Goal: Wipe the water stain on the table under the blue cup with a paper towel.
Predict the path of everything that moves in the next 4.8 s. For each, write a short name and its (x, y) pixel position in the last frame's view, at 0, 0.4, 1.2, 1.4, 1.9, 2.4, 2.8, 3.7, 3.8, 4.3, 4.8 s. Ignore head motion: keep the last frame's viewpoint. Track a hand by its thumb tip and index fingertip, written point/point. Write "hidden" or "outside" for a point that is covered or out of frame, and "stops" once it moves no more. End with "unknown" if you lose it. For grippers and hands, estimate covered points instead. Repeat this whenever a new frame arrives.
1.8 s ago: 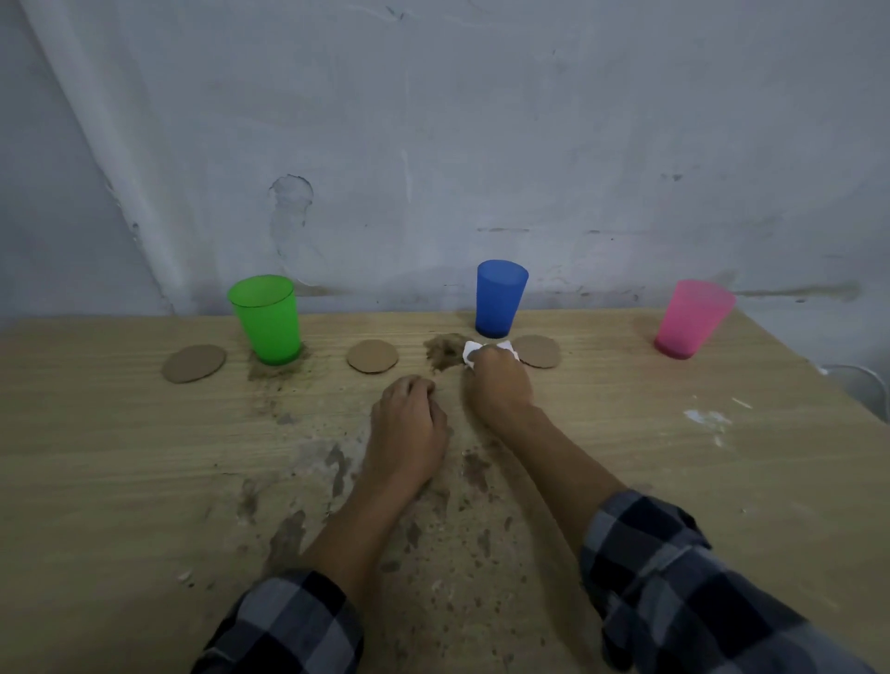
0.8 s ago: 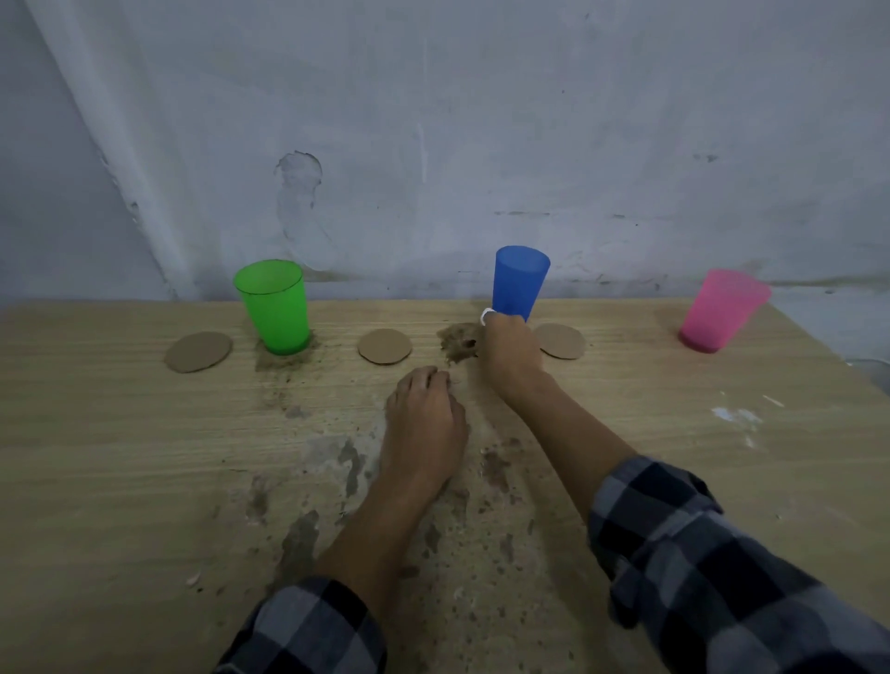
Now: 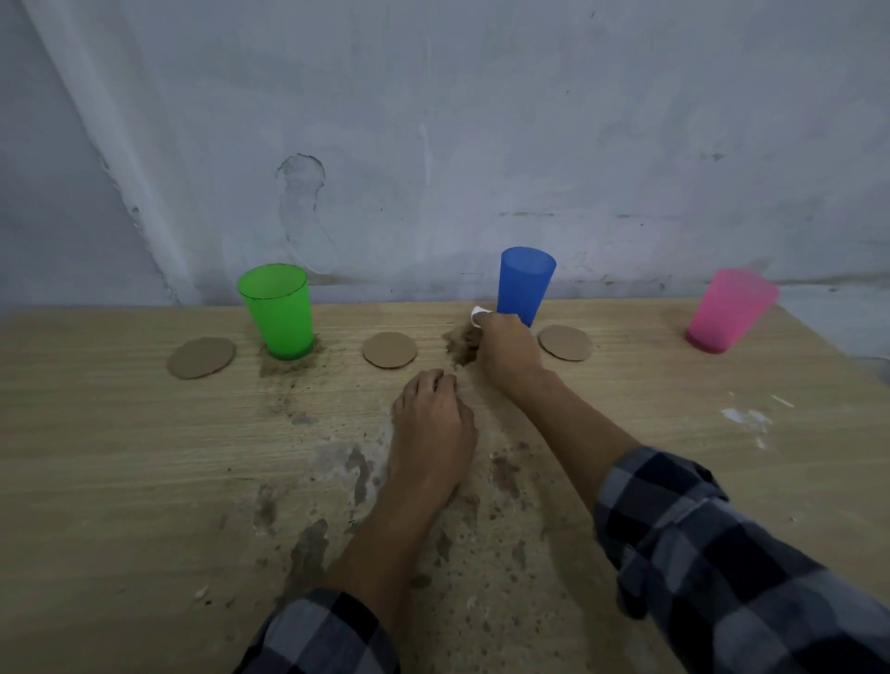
white paper towel: (478, 315) (470, 323) (452, 322) (454, 340) (454, 337) (465, 341) (484, 332) (463, 351) (459, 350) (462, 330) (459, 331)
right hand: (496, 338)/(482, 328) (485, 342)/(469, 319) (470, 351)/(452, 351) (480, 346)/(455, 340) (482, 348)/(458, 335) (486, 356)/(462, 350) (489, 364)/(478, 349) (466, 361)/(461, 358) (460, 358)/(456, 356) (462, 336)/(451, 349) (461, 329)/(451, 325)

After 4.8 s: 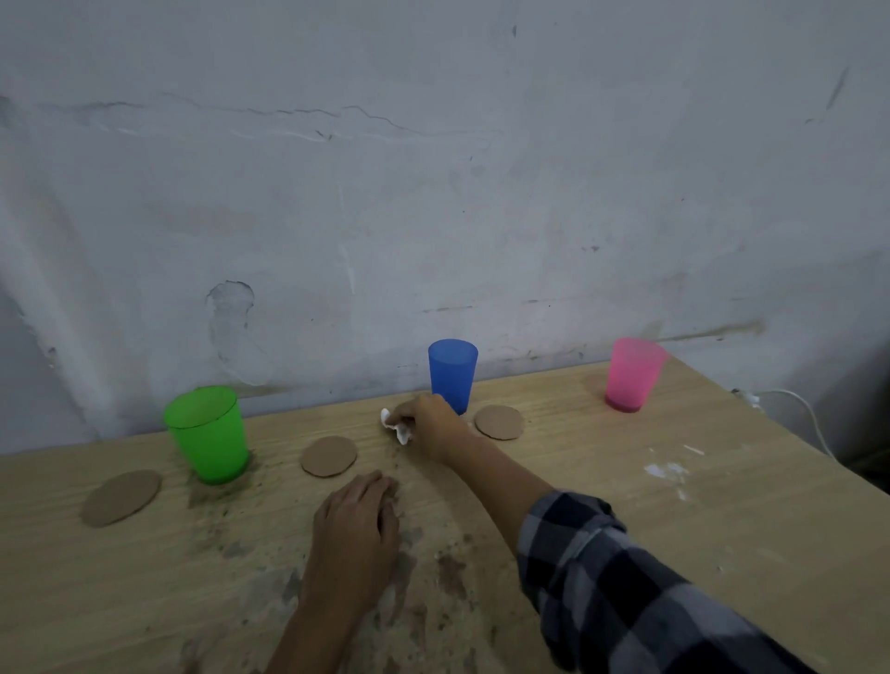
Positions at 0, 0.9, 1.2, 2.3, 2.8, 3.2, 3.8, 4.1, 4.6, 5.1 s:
white paper towel: (396, 427) (385, 435) (412, 424) (418, 429) (400, 457) (437, 417) (398, 456) (385, 420) (405, 444) (395, 448)
right hand: (398, 425)/(389, 422) (383, 432)/(381, 444) (417, 424)/(408, 423) (415, 421)/(414, 435) (397, 450)/(391, 451) (444, 409)/(433, 406) (406, 462)/(399, 461) (387, 412)/(387, 425) (411, 443)/(399, 440) (401, 449)/(385, 439)

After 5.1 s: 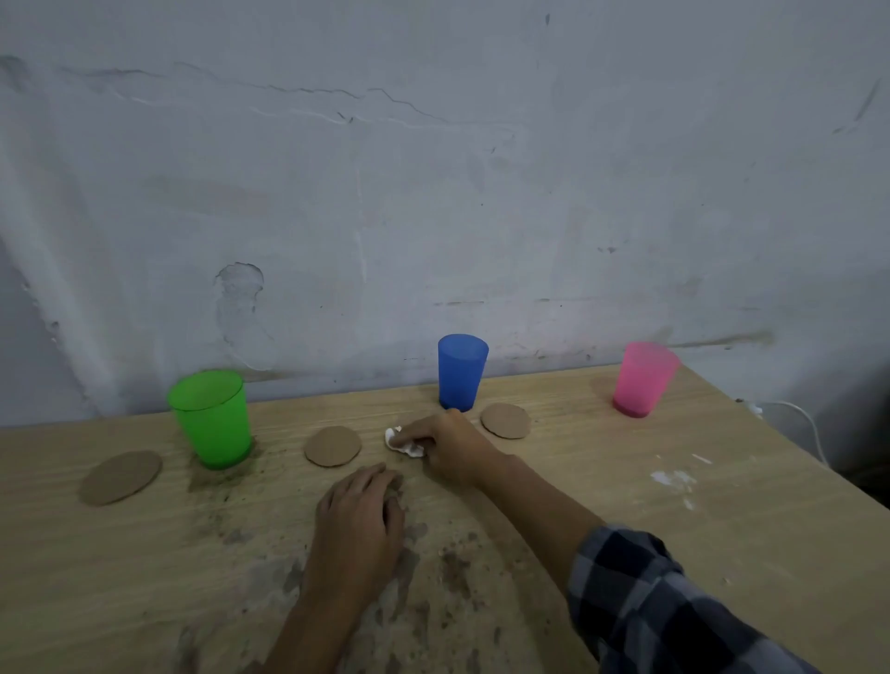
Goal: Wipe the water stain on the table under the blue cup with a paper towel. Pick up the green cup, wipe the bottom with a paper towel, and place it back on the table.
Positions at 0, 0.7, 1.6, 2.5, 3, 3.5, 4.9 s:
white paper towel: (402, 443) (432, 446) (394, 435) (389, 489) (319, 528) (234, 554) (174, 497)
left hand: (391, 494)/(396, 481) (381, 502)/(392, 495) (382, 496)/(391, 492) (355, 495)/(355, 473) (310, 523)/(314, 520) (209, 555)/(215, 550) (172, 498)/(164, 492)
right hand: (408, 444)/(393, 434) (434, 454)/(424, 428) (405, 440)/(392, 431) (387, 495)/(381, 495) (340, 552)/(303, 534) (246, 523)/(253, 536) (189, 455)/(257, 385)

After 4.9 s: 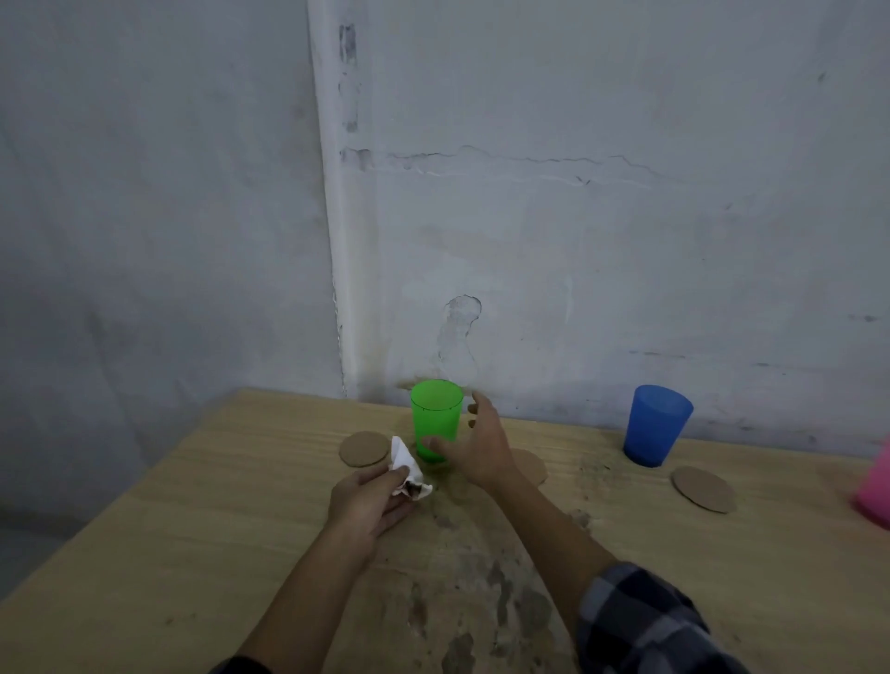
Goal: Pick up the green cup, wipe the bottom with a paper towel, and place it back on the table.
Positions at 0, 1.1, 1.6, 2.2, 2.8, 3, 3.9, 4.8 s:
white paper towel: (407, 471) (457, 475) (457, 489) (475, 492) (473, 500) (464, 494) (481, 489) (457, 482)
green plastic cup: (435, 418) (477, 414) (477, 432) (482, 425) (482, 439) (489, 440) (491, 423) (503, 404)
left hand: (408, 472)/(399, 465) (447, 472)/(441, 445) (453, 482)/(450, 462) (470, 486)/(456, 455) (466, 495)/(477, 484) (459, 496)/(469, 488) (477, 485)/(474, 461) (443, 487)/(448, 471)
right hand: (422, 441)/(469, 396) (462, 419)/(496, 401) (463, 432)/(488, 408) (465, 430)/(497, 409) (478, 449)/(482, 407) (486, 450)/(487, 409) (478, 426)/(507, 400) (484, 415)/(518, 390)

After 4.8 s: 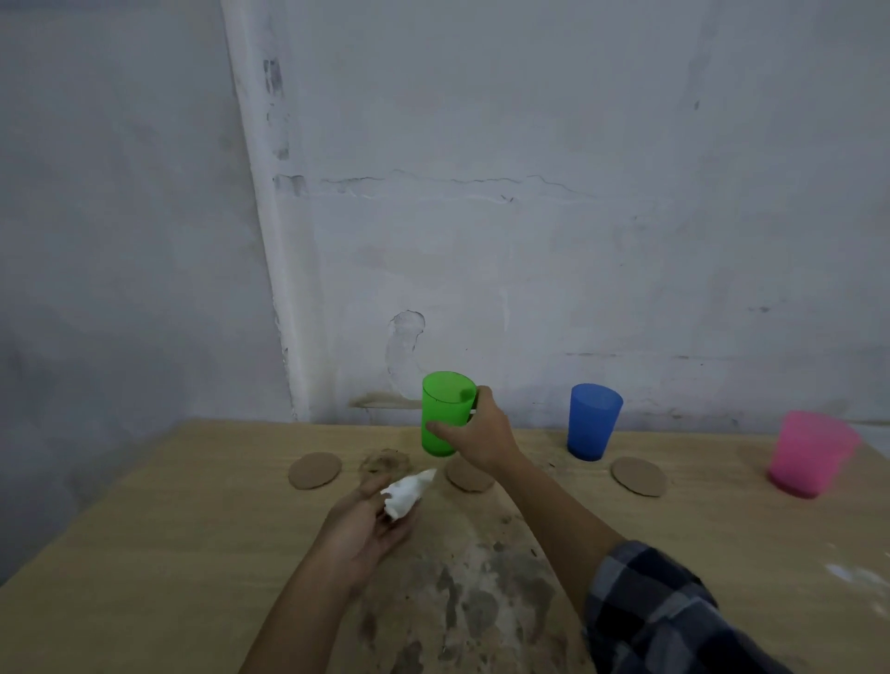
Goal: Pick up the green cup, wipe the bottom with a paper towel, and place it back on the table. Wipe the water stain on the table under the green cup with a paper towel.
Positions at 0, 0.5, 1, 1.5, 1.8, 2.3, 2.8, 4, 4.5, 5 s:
white paper towel: (406, 493) (398, 481) (410, 494) (448, 450) (401, 474) (399, 482) (410, 470) (371, 460) (370, 456) (371, 476)
left hand: (392, 499)/(397, 483) (387, 484)/(395, 471) (397, 491)/(405, 476) (366, 518)/(364, 499) (362, 520)/(361, 511) (362, 524)/(362, 513) (364, 521)/(364, 512) (364, 524)/(362, 517) (364, 526)/(363, 515) (362, 517)/(362, 503)
right hand: (429, 425)/(461, 398) (424, 423)/(458, 399) (414, 489)/(417, 476) (446, 454)/(444, 441) (402, 498)/(399, 476) (404, 498)/(397, 483) (400, 499)/(408, 481) (382, 464)/(369, 460) (374, 458)/(367, 454) (374, 469)/(368, 467)

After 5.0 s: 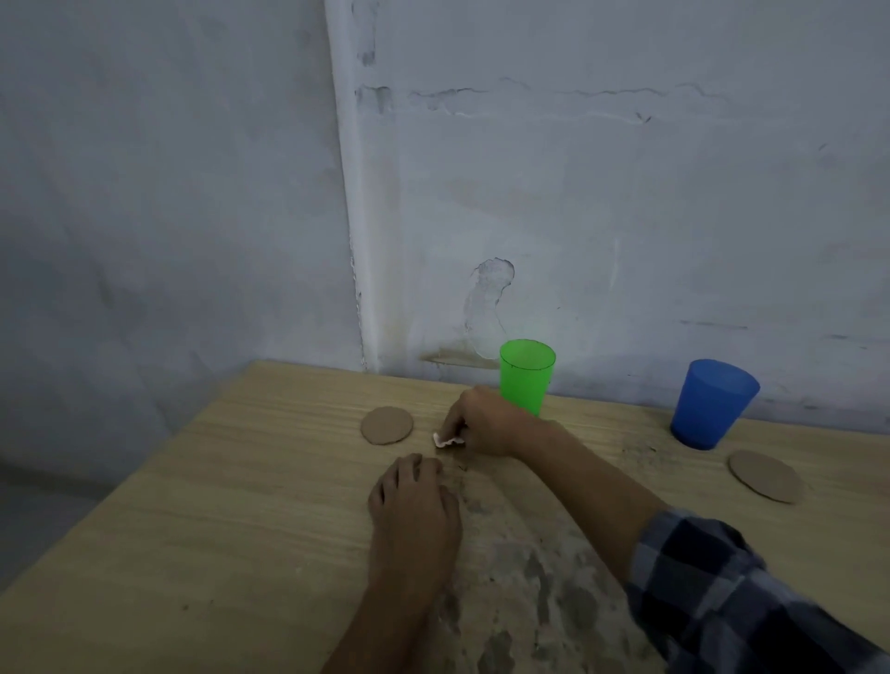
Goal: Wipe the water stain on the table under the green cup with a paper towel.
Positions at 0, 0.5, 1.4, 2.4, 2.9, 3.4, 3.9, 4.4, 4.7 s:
white paper towel: (446, 442) (455, 443) (447, 456) (474, 438) (460, 456) (481, 462) (496, 461) (469, 459) (454, 458)
left hand: (442, 489)/(439, 471) (431, 493)/(415, 460) (433, 492)/(421, 463) (425, 506)/(421, 468) (419, 504)/(422, 460) (418, 513)/(423, 468) (418, 508)/(425, 467) (424, 515)/(428, 475) (424, 501)/(430, 470)
right hand: (450, 434)/(444, 431) (466, 441)/(448, 439) (455, 461)/(444, 457) (496, 442)/(481, 434) (473, 468)/(460, 460) (494, 452)/(464, 420) (513, 459)/(480, 445) (460, 401)/(456, 399) (468, 459)/(452, 459)

